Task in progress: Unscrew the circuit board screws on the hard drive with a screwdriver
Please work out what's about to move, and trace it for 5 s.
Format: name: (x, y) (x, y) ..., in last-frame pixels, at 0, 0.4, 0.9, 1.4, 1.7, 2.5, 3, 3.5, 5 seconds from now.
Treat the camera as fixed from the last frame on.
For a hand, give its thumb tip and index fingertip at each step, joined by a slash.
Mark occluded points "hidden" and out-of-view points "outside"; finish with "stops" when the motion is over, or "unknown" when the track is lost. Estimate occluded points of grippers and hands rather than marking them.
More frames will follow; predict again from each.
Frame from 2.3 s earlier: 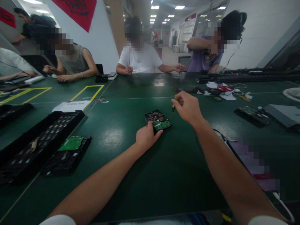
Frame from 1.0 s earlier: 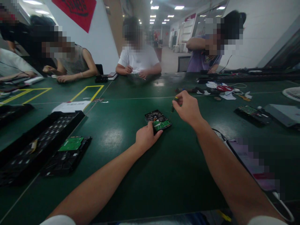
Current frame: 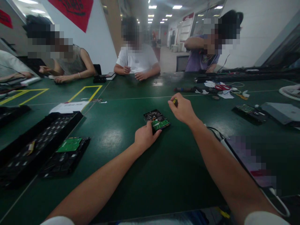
right hand: (169, 102)/(171, 101) (168, 98)/(168, 98) (172, 95)/(168, 96) (174, 95)/(170, 102) (173, 97)/(168, 101) (173, 97)/(169, 102) (174, 95)/(169, 102) (174, 97)/(172, 102) (173, 98)/(170, 102)

